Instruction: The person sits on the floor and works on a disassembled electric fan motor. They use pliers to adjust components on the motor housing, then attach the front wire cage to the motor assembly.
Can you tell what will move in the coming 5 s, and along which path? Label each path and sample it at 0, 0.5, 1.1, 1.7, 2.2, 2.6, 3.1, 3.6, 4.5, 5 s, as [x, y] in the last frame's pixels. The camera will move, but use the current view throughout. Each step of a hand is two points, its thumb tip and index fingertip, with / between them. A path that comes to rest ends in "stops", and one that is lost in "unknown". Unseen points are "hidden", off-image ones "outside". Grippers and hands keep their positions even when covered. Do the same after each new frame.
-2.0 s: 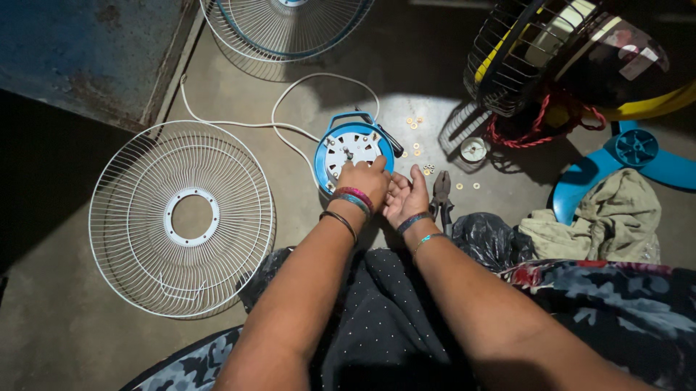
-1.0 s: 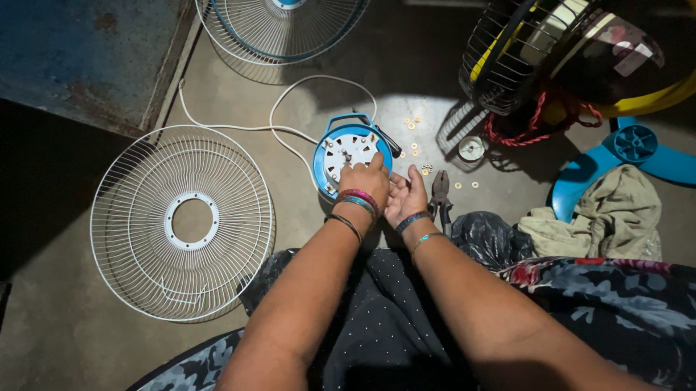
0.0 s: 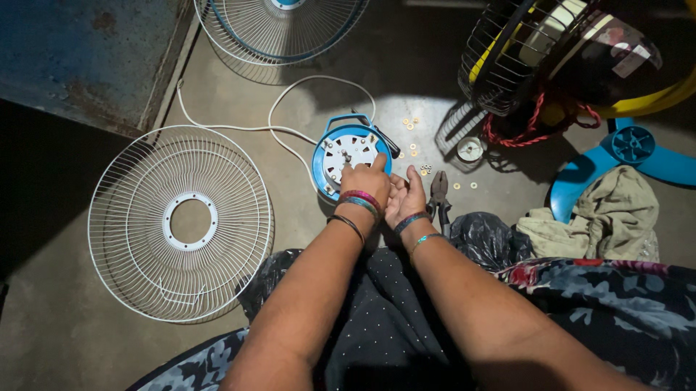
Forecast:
left hand: [382, 185]/[379, 186] [384, 189]/[380, 186] [391, 182]/[386, 181] [388, 189]/[392, 183] [393, 184]/[390, 170] [387, 193]/[392, 180] [379, 195]/[389, 185] [377, 182]/[376, 172] [288, 194]/[288, 194] [157, 185]/[165, 180]
right hand: [413, 167]/[384, 172] [413, 167]/[383, 172] [412, 166]/[380, 170] [413, 165]/[386, 163] [411, 164]/[383, 166] [412, 164]/[383, 164] [414, 164]/[390, 164] [415, 162]/[384, 170] [421, 144]/[417, 151] [307, 162]/[305, 158]

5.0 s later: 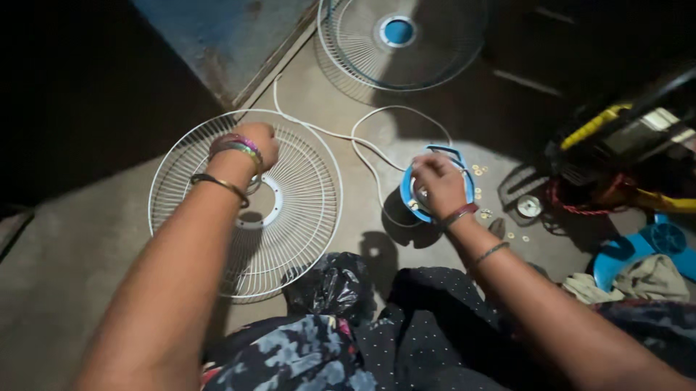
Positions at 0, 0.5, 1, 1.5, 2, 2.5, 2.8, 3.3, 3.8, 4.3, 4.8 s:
white wire fan cage with open center ring: [253, 201] [237, 189] [244, 192] [317, 161] [442, 156] [443, 181] stops
left hand: [268, 143]/[269, 142] [168, 240]/[151, 246] [168, 255]/[173, 262] [198, 199]/[203, 199] [318, 149]/[325, 158] [333, 196]/[335, 202] [338, 196]/[338, 200] [341, 196]/[341, 198] [341, 195]/[340, 198] [341, 197]/[340, 199] [339, 200]/[344, 205]
right hand: [419, 168]/[416, 165] [327, 202]/[335, 204] [324, 206]/[325, 203] [439, 222]/[432, 201] [567, 224]/[553, 216] [554, 233]/[552, 214] [552, 232]/[552, 215] [544, 232]/[545, 213] [544, 230]/[547, 210] [537, 215]/[543, 205] [545, 215]/[552, 204]

